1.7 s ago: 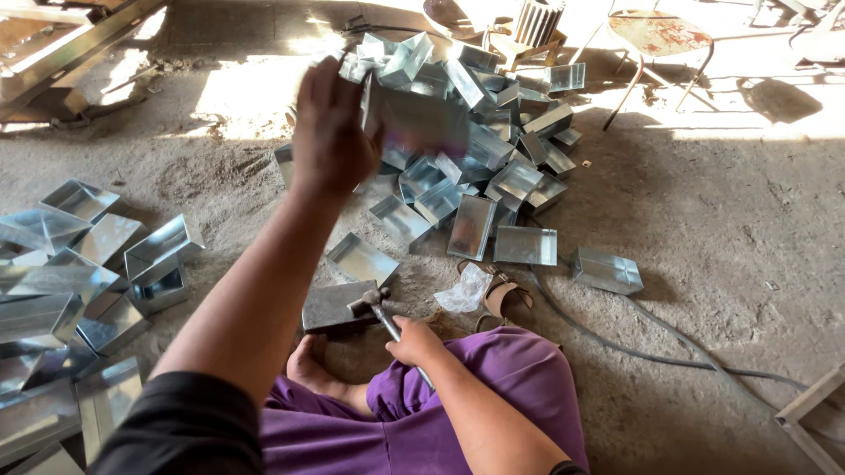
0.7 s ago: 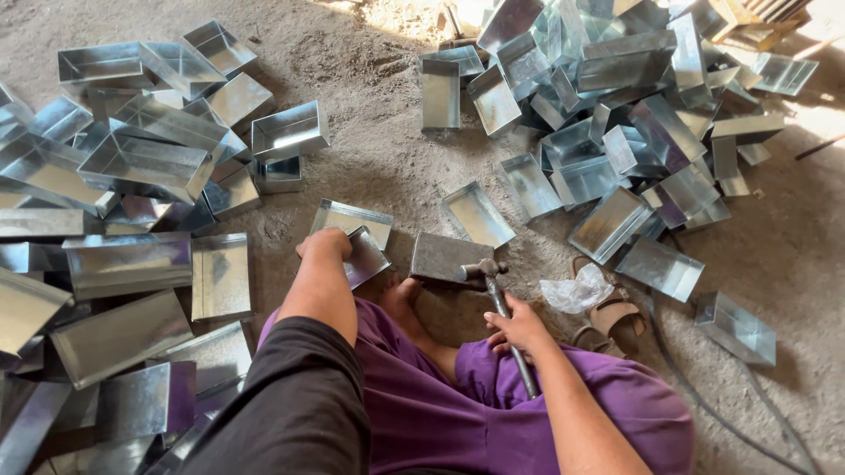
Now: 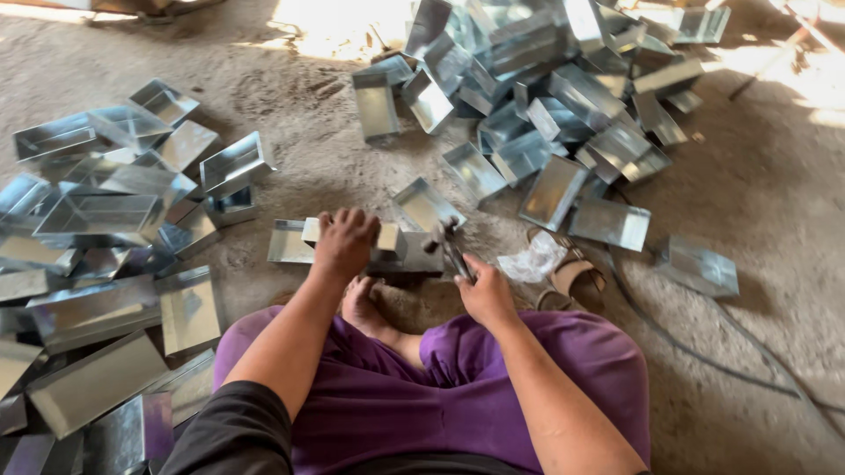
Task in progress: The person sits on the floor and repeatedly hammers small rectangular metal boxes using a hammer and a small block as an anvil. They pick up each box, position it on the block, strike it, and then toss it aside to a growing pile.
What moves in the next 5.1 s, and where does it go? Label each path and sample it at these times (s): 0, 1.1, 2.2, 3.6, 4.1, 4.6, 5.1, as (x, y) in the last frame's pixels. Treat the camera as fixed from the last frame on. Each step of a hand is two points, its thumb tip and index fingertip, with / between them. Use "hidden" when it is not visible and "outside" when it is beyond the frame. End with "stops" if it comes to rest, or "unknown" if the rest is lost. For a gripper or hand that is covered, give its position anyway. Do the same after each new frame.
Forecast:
ball-peen hammer: (457, 260) (457, 251) (462, 238) (478, 265) (466, 263) (475, 267) (486, 222)
small rectangular metal box: (351, 241) (369, 248) (376, 251) (381, 242) (378, 243) (372, 264) (373, 239)
left hand: (369, 233)/(371, 229) (390, 235)/(387, 234) (381, 278)/(368, 215) (408, 272)/(381, 212) (408, 231)/(366, 209) (361, 246)/(365, 236) (380, 234)/(387, 229)
right hand: (457, 275)/(464, 252) (457, 269)/(470, 244) (462, 263)/(473, 241) (469, 268)/(467, 270) (460, 270)/(459, 264) (464, 270)/(464, 274) (475, 245)/(485, 225)

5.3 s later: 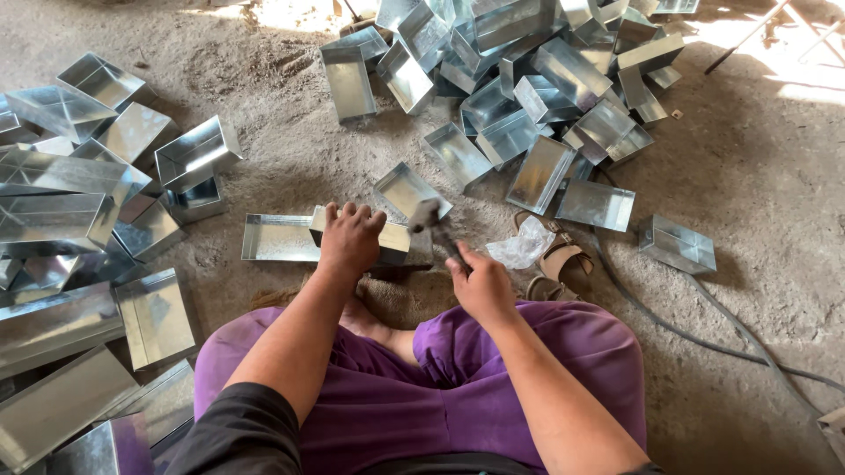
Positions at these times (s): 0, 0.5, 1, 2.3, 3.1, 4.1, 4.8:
ball-peen hammer: (446, 244) (527, 195) (445, 191) (451, 257) (450, 244) (475, 242) (621, 244)
small rectangular metal box: (360, 235) (395, 241) (402, 230) (380, 236) (351, 252) (365, 235) (396, 214)
left hand: (368, 229)/(377, 224) (375, 234)/(386, 210) (368, 225)/(373, 201) (380, 276)/(368, 204) (354, 248)/(335, 227) (403, 262)/(369, 197) (409, 252)/(366, 184)
right hand: (448, 259)/(455, 239) (514, 227)/(524, 197) (442, 209)/(451, 182) (456, 272)/(462, 253) (449, 263)/(453, 251) (468, 252)/(474, 237) (569, 256)/(567, 250)

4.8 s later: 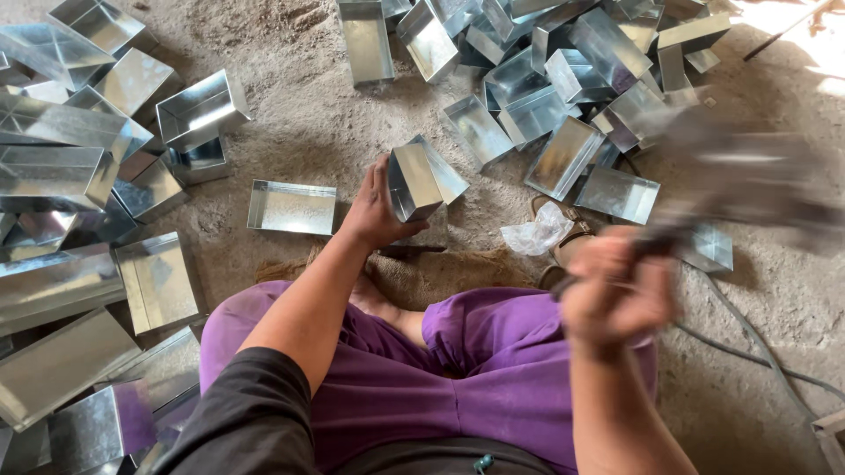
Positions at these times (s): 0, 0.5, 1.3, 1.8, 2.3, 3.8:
ball-peen hammer: (667, 235) (515, 219) (465, 226) (500, 235) (498, 237) (453, 251)
small rectangular metal box: (413, 185) (413, 182) (359, 235) (382, 211) (393, 232) (411, 235)
left hand: (424, 226)/(383, 151) (424, 226)/(384, 152) (375, 222)/(345, 196) (405, 251)/(390, 176) (359, 233)/(387, 172) (405, 277)/(430, 198)
right hand: (607, 243)/(605, 236) (497, 238)/(504, 217) (464, 239)/(468, 221) (489, 233)/(485, 237) (487, 239)/(485, 243) (447, 264)/(452, 259)

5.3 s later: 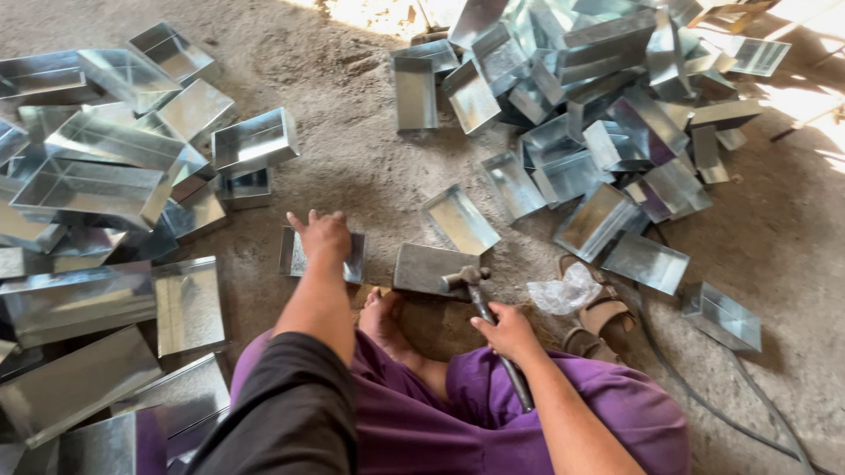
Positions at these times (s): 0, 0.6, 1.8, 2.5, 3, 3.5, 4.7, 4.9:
ball-peen hammer: (486, 317) (507, 313) (652, 293) (559, 261) (521, 296) (522, 288) (621, 299) (513, 286)
small rectangular metal box: (322, 255) (438, 273) (482, 271) (468, 281) (432, 268) (426, 276) (417, 283) (418, 276)
left hand: (338, 221)/(340, 219) (454, 254)/(458, 245) (445, 254)/(447, 232) (443, 258)/(449, 241) (433, 259)/(444, 251) (437, 251)/(438, 248) (421, 272)/(389, 243) (418, 268)/(388, 239)
right hand: (475, 319)/(481, 321) (497, 310)/(494, 310) (628, 309)/(637, 288) (551, 274)/(561, 251) (517, 305)/(529, 285) (517, 304)/(528, 287) (596, 315)/(602, 311) (511, 301)/(519, 286)

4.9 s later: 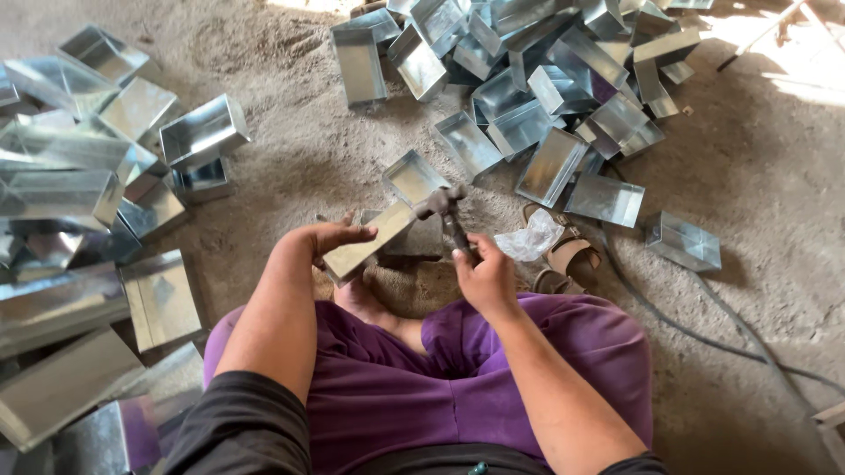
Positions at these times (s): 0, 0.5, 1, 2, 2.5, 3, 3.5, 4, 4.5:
ball-peen hammer: (457, 235) (575, 202) (474, 225) (497, 236) (490, 225) (457, 241) (566, 203) (450, 251) (631, 238)
small rectangular metal box: (368, 240) (381, 206) (388, 202) (380, 239) (368, 220) (370, 227) (370, 245) (371, 238) (349, 253)
left hand: (371, 235)/(344, 216) (397, 245)/(359, 177) (399, 243)/(361, 178) (371, 243)/(352, 172) (374, 211)/(384, 204) (375, 218)/(382, 213) (384, 228)/(376, 212) (379, 276)/(378, 202) (360, 246)/(324, 216)
right hand: (456, 248)/(463, 234) (556, 230)/(575, 203) (472, 244)/(479, 226) (490, 240)/(493, 232) (486, 238)/(492, 223) (456, 248)/(464, 232) (550, 227)/(559, 217) (454, 262)/(461, 249) (583, 266)/(593, 254)

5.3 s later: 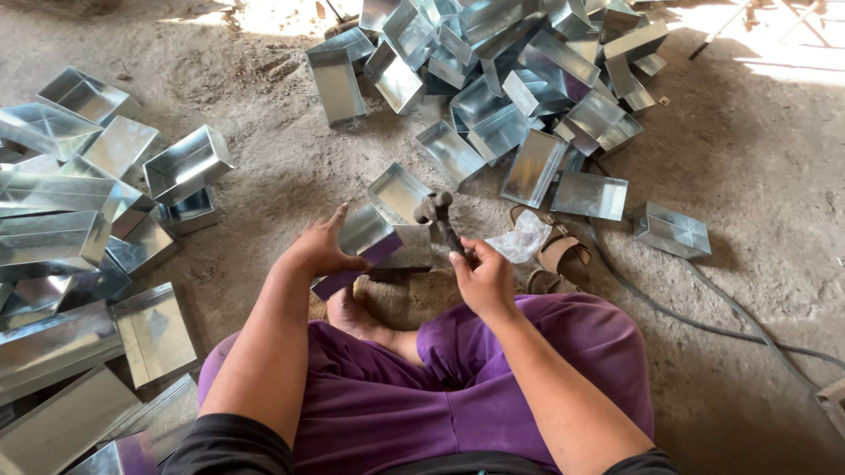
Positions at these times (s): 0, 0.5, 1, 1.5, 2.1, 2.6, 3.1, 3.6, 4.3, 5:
ball-peen hammer: (452, 239) (440, 248) (442, 262) (480, 227) (462, 202) (495, 221) (453, 250) (447, 271) (466, 271) outside
small rectangular metal box: (355, 249) (366, 236) (370, 237) (399, 223) (403, 225) (374, 237) (375, 237) (381, 260) hidden hidden
left hand: (366, 272)/(341, 206) (368, 274)/(368, 204) (372, 276)/(372, 203) (395, 266)/(374, 196) (405, 272)/(380, 194) (376, 277)/(371, 202) (375, 277)/(370, 202) (376, 300)/(387, 220) (349, 244)/(326, 205) outside/(246, 394)
right hand: (453, 253)/(460, 241) (442, 261)/(448, 246) (442, 273)/(447, 262) (480, 244)/(487, 225) (466, 226)/(472, 199) (489, 231)/(498, 213) (454, 261)/(456, 240) (444, 294)/(451, 265) (462, 285)/(462, 281) outside

